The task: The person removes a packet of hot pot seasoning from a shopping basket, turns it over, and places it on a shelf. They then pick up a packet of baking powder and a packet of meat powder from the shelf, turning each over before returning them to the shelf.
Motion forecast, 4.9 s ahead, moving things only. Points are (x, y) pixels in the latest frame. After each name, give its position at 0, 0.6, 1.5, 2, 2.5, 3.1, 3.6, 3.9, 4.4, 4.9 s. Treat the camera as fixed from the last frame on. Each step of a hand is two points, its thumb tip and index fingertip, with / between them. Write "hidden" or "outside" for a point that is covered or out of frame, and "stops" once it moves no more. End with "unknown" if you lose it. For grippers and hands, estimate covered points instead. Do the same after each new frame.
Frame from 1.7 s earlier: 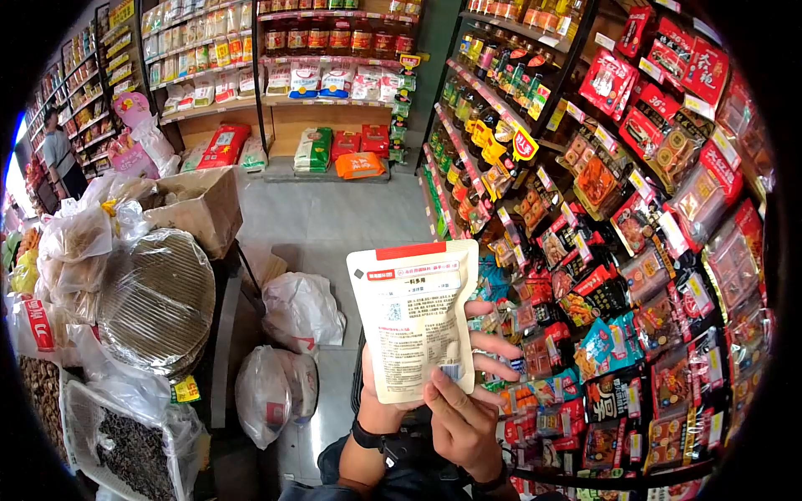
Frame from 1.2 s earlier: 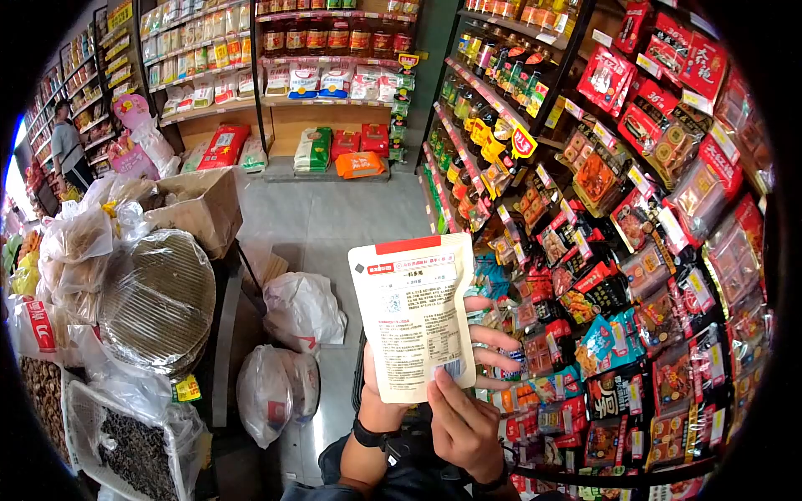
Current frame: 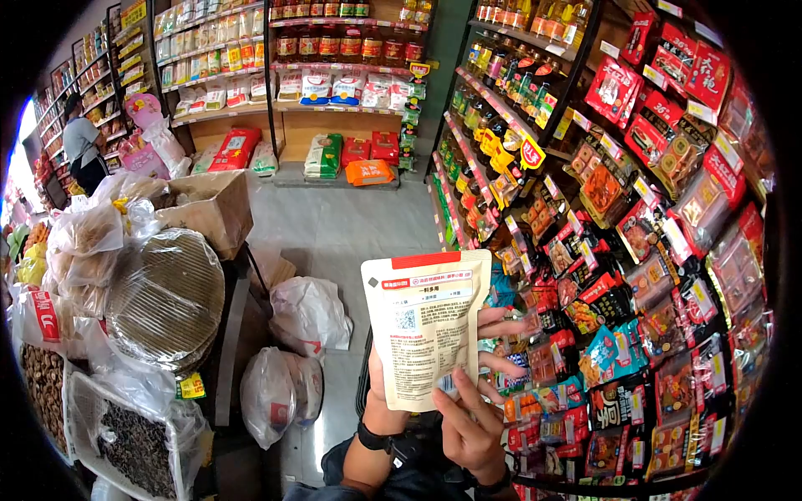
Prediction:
cream and red hot pot seasoning packet: (426, 329) (422, 339) (426, 348) (427, 345) (452, 326) (499, 341) (510, 363) (484, 351) (465, 350) (500, 361)
left hand: (397, 296)/(502, 308) (342, 331)/(391, 302) (347, 339)/(401, 316) (361, 343)/(413, 325) (453, 311)/(442, 304) (499, 331)/(483, 334) (499, 338)/(505, 333) (472, 331)/(475, 331) (455, 333)/(450, 335) (491, 343)/(490, 348)
right hand: (454, 404)/(435, 390) (450, 407)/(428, 398) (451, 410)/(429, 403) (447, 413)/(431, 402) (473, 394)/(478, 365) (506, 376)/(505, 378) (550, 388)/(545, 370) (583, 384)/(581, 374) (638, 386)/(634, 380) (491, 395)/(486, 384)

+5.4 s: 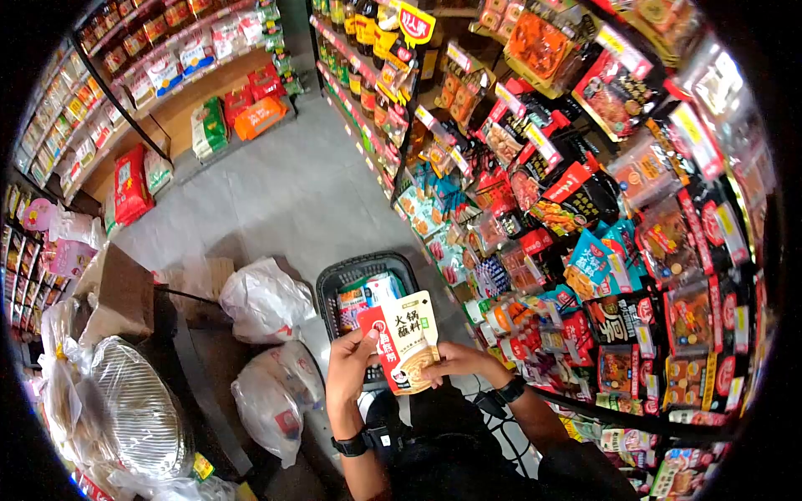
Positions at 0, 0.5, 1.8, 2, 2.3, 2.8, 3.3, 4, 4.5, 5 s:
cream and red hot pot seasoning packet: (402, 342) (428, 270) (432, 280) (446, 271) (450, 254) (456, 251) (458, 243) (455, 240) (454, 240) (448, 242)
left hand: (373, 329)/(385, 329) (351, 345)/(355, 342) (399, 383)/(383, 369) (401, 375)/(390, 369) (385, 379)/(386, 384) (397, 388)/(382, 373) (391, 387)/(381, 385) (397, 385)/(383, 369) stops
right hand: (423, 374)/(417, 370) (430, 282)/(427, 284) (434, 282)/(434, 284) (447, 274)/(445, 275) (453, 260)/(451, 259) (457, 256)/(454, 256) (460, 251)/(458, 250) (458, 245)/(455, 243) stops

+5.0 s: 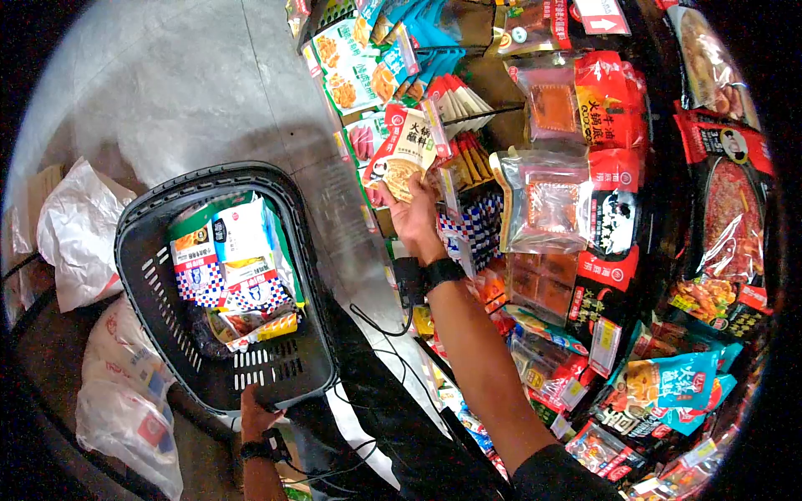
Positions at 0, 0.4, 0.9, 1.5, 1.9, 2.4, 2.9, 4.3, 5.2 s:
cream and red hot pot seasoning packet: (401, 153) (413, 159) (422, 153) stops
black plastic shopping basket: (227, 288) (228, 287) (227, 288) (227, 288) (228, 288) (226, 291) (221, 304) (221, 325) (228, 330)
left hand: (284, 409)/(256, 381) (286, 406)/(259, 380) (284, 409)/(256, 381) (280, 407)/(258, 383) (282, 406)/(262, 382) (286, 407)/(262, 383) (212, 399)/(197, 396) (185, 377)/(177, 374) (190, 374)/(175, 364)
right hand: (416, 167)/(408, 159) (423, 177)/(415, 170) (431, 171)/(423, 162) (430, 164)/(422, 157) (388, 204)/(387, 200) (309, 314)/(326, 281) (305, 314)/(322, 288) (303, 328)/(318, 315) (299, 353)/(314, 343)

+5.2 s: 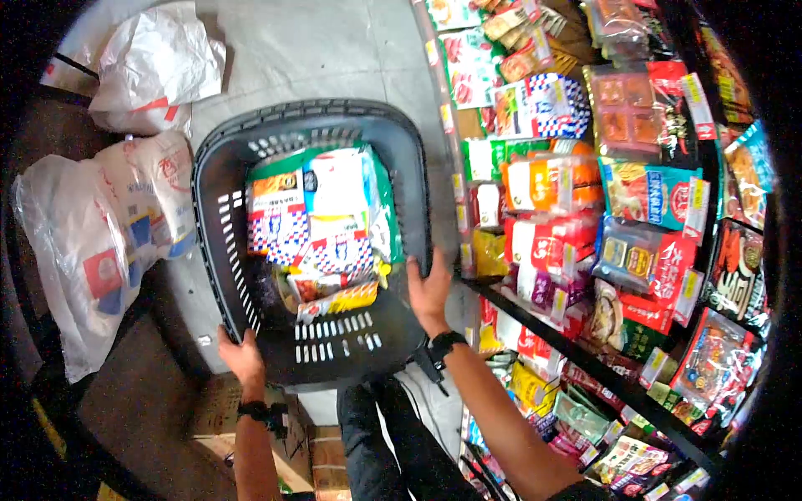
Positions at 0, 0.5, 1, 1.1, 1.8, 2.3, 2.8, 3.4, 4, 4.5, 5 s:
black plastic shopping basket: (313, 244) (311, 245) (309, 259) (310, 264) (311, 289) (317, 315) (323, 338) (329, 361) (330, 375) (336, 387) (339, 393)
left hand: (248, 330)/(227, 321) (248, 334)/(223, 329) (254, 350)/(229, 344) (257, 354)/(230, 348) (266, 378)/(244, 374) (280, 395)/(258, 391) (292, 411)/(270, 407) (303, 426)/(285, 421) (310, 436)/(292, 432) (312, 445)/(296, 440) (312, 447)/(305, 443)
right hand: (411, 255)/(427, 243) (408, 263)/(426, 249) (409, 269)/(425, 253) (408, 273)/(424, 255) (403, 298)/(422, 277) (407, 332)/(421, 315) (408, 358)/(424, 341) (405, 381)/(416, 369) (406, 399)/(417, 387) (408, 408)/(420, 397) (410, 411)/(420, 401)

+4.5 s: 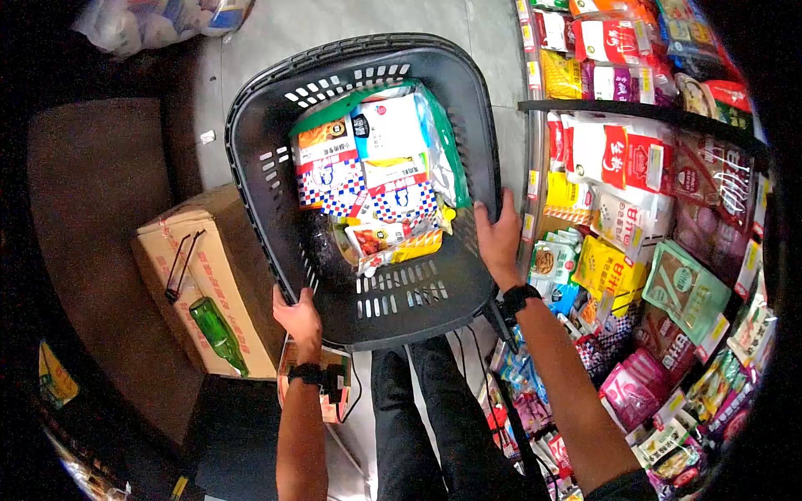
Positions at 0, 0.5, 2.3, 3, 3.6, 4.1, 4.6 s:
black plastic shopping basket: (365, 194) (367, 202) (414, 165) (388, 221) stops
left hand: (304, 289)/(283, 281) (303, 285)/(295, 280) (419, 266)/(411, 251) (448, 276)/(446, 257) (446, 287)/(445, 267) (421, 302)/(423, 282) (383, 301)/(383, 282)
right hand: (478, 201)/(495, 188) (482, 204)/(496, 195) (497, 212)/(509, 198) (553, 337)/(552, 330) (540, 385)/(542, 381) (549, 375)/(549, 370) (551, 371)/(550, 363)

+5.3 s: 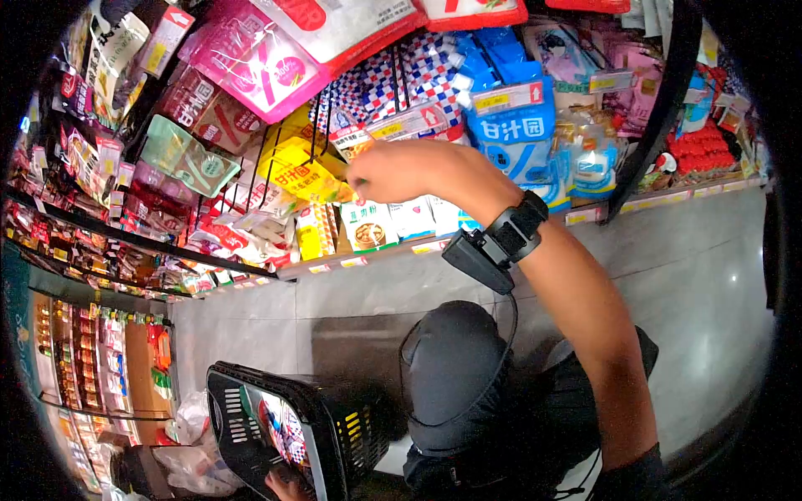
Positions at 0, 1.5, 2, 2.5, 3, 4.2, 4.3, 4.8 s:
blue and white baking powder packet: hidden (275, 395) (264, 396) (186, 404) (285, 469) (308, 314) (297, 309) (238, 296)
left hand: (289, 470)/(283, 465) (276, 407)/(274, 406) (268, 409)/(262, 406) (163, 404)/(157, 395) (245, 442)/(237, 460) (336, 374)/(365, 340) (323, 369)/(348, 335) (255, 359)/(278, 314)

